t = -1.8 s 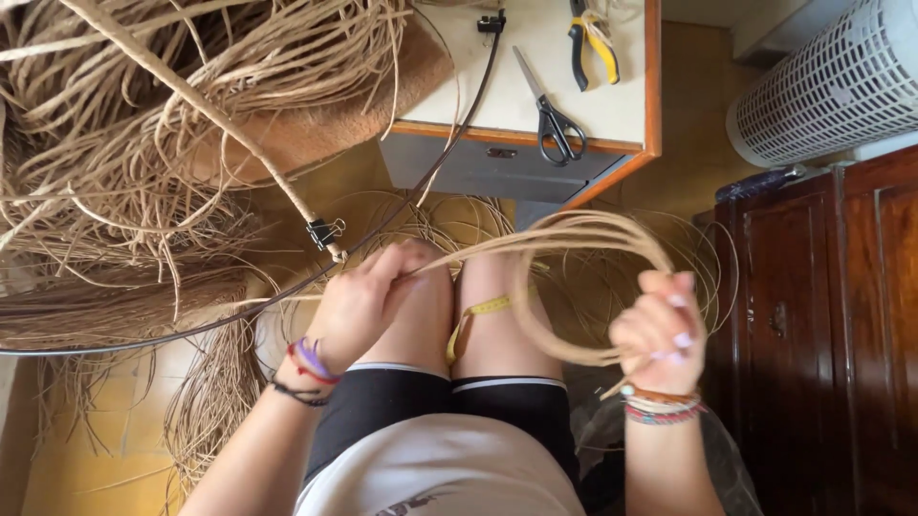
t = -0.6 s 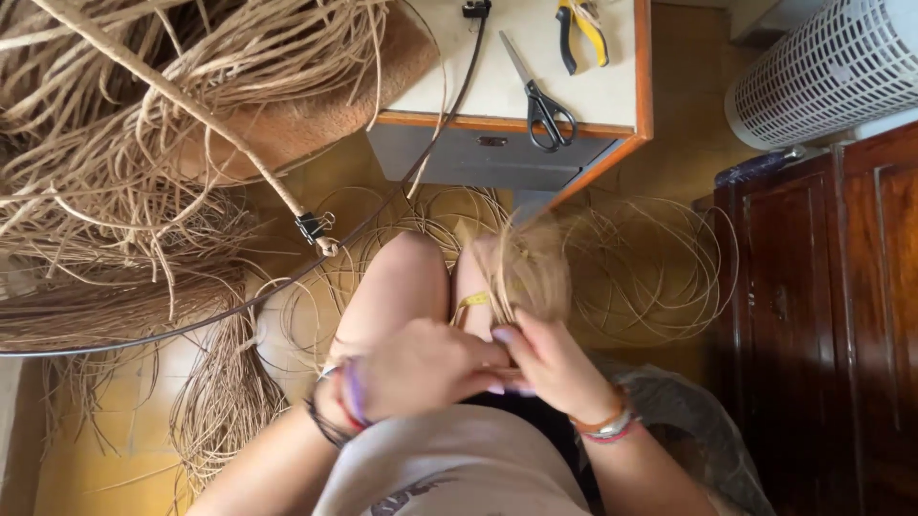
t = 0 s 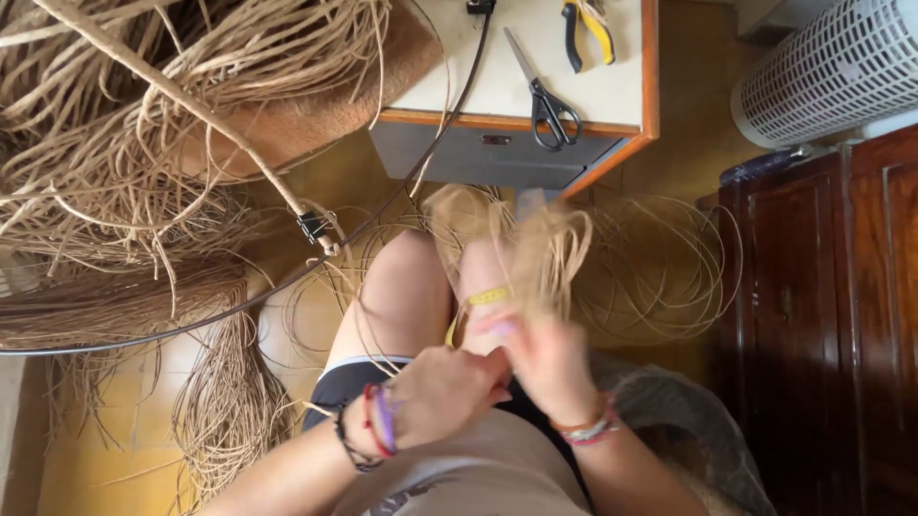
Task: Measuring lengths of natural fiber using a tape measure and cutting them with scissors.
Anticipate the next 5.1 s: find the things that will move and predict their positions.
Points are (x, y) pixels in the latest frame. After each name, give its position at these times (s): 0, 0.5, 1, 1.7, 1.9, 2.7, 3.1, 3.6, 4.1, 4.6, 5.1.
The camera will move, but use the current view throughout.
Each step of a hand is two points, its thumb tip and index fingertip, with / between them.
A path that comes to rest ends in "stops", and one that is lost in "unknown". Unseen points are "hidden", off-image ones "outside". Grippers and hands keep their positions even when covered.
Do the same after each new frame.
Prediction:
coiled bundle of tan fiber: (534, 265) (591, 274) (528, 336) (509, 354) (569, 276) (578, 333) (621, 314) (593, 269) stops
long tan fiber strand: hidden hidden hidden hidden hidden hidden hidden hidden (633, 374) (671, 359) (659, 384)
left hand: (499, 394)/(492, 375) (435, 286)/(434, 277) (438, 320)/(449, 314) (445, 318)/(445, 303) (451, 286)/(451, 263) (491, 267)/(525, 252) (583, 336)/(547, 287) (668, 345)/(677, 291) (645, 398)/(660, 386) (665, 380)/(680, 351) (634, 370)/(637, 375)
right hand: (498, 328)/(491, 317) (728, 307)/(677, 308) (594, 408)/(547, 379) (595, 409)/(530, 379) (638, 321)/(632, 326) (662, 364)/(651, 366) (655, 353)/(657, 342) (669, 383)/(659, 385) (561, 367)/(588, 363) (637, 386)/(681, 362) (652, 390)/(691, 371)

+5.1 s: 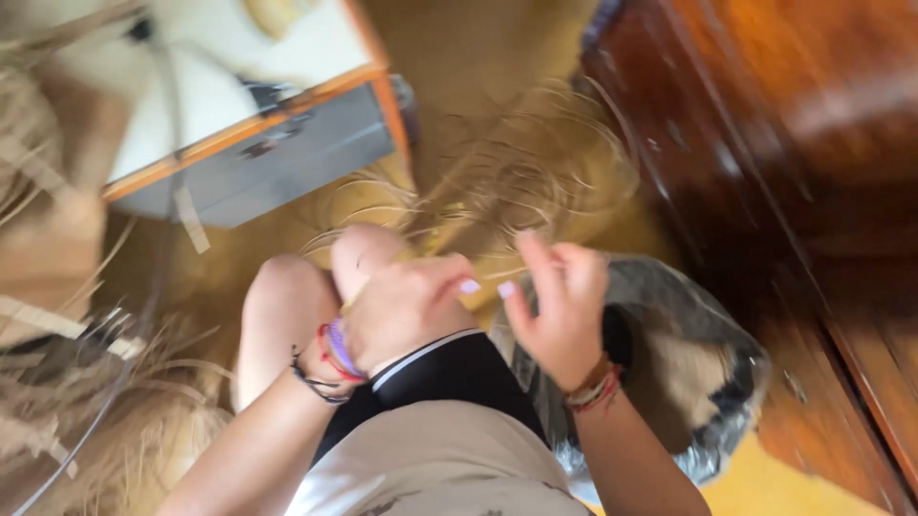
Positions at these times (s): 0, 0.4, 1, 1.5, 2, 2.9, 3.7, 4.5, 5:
yellow tape measure: (333, 301) (333, 301) (333, 301) (333, 301) (333, 310) (347, 337) (295, 376) (230, 409) (216, 407)
long tan fiber strand: (499, 274) (418, 304) (307, 346) (328, 321) (277, 303) (396, 250) (275, 379) (190, 414) (196, 415)
left hand: (464, 284)/(474, 284) (372, 326)/(372, 321) (279, 364)/(277, 356) (306, 326)/(303, 336) (319, 342)/(306, 329) (246, 406)/(249, 405) (249, 417)/(248, 407) (171, 445)/(169, 428) (161, 436)/(177, 419)
right hand: (502, 282)/(516, 238) (449, 293)/(446, 279) (336, 342)/(328, 339) (340, 319)/(344, 325) (307, 306)/(305, 318) (421, 256)/(437, 254) (292, 341)/(288, 343) (266, 383)/(269, 399) (236, 410)/(255, 412)

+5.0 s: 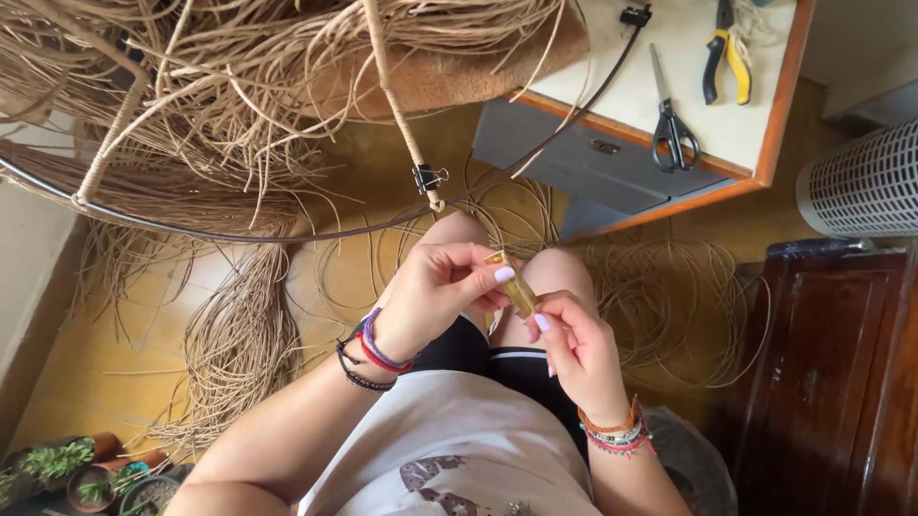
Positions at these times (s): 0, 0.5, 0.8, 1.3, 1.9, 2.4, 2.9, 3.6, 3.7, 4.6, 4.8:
yellow tape measure: (516, 290) (519, 307) (553, 346) (541, 324) (453, 300) (534, 321) (557, 345) (553, 341) (469, 299) (567, 345) (491, 307)
long tan fiber strand: (519, 284) (518, 301) (551, 340) (539, 319) (556, 339) (530, 312) (561, 340) (553, 338) (569, 348) (562, 341) (582, 354)
left hand: (508, 273)/(508, 271) (482, 264)/(482, 263) (542, 332)/(551, 303) (450, 290)/(437, 297) (554, 339)/(545, 347) (446, 281)/(437, 287) (549, 340)/(548, 337) (548, 330)/(550, 296) (559, 348)/(558, 344) (551, 346)/(567, 321) (566, 353)/(577, 345)
right hand: (541, 313)/(532, 323) (572, 341)/(560, 350) (569, 350)/(562, 367) (635, 360)/(622, 367) (567, 351)/(558, 358) (627, 361)/(615, 372) (585, 354)/(571, 360) (593, 357)/(585, 369) (584, 356)/(574, 365) (602, 358)/(595, 369) (602, 361)/(592, 369)

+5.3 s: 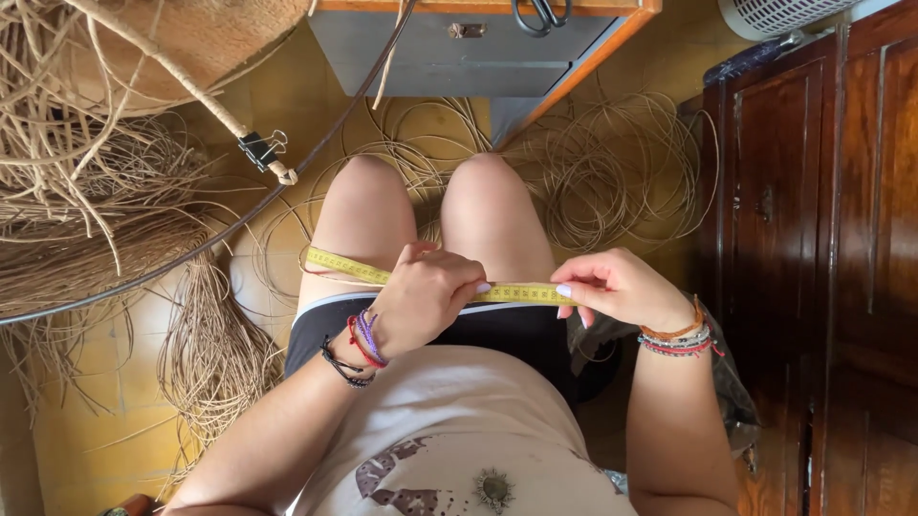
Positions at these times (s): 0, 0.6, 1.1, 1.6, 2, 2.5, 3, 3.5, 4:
yellow tape measure: (502, 292) (415, 339) stops
long tan fiber strand: (516, 284) (537, 288) (525, 255) (491, 248) (482, 258) (506, 267) (449, 222) (468, 274) (450, 271)
left hand: (481, 284)/(474, 292) (519, 301)/(522, 291) (513, 262)/(525, 283) (500, 268)/(486, 241) (490, 263)/(485, 250) (321, 236)/(295, 163) (305, 266)/(321, 251) (474, 286)/(464, 269) (418, 321)/(400, 250)
right hand: (567, 291)/(555, 300) (573, 294)/(554, 290) (538, 251)/(521, 241) (507, 261)/(476, 257) (489, 272)/(477, 277) (566, 275)/(553, 272) (604, 222)/(587, 219) (488, 268)/(472, 265) (509, 273)/(505, 273)

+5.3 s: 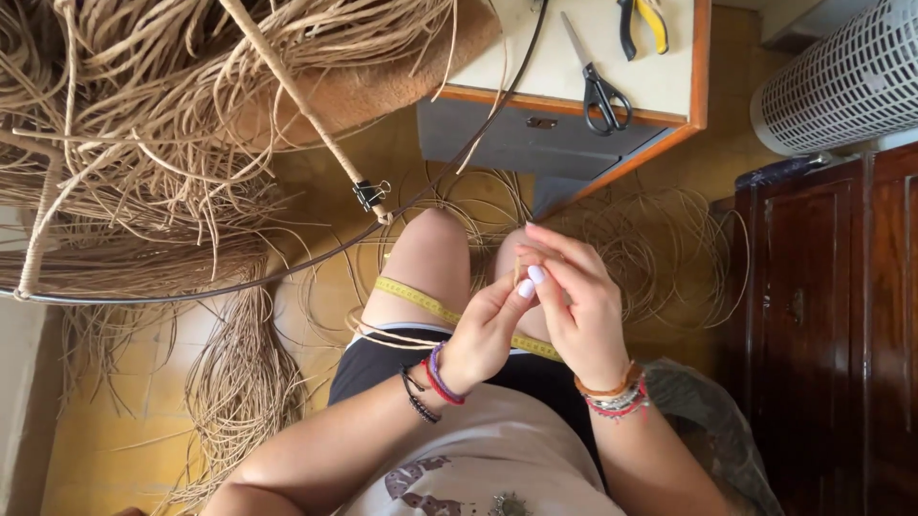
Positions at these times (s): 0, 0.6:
left hand: (535, 278)/(562, 286) (450, 221)/(491, 224)
right hand: (534, 267)/(516, 255) (571, 294)/(560, 309)

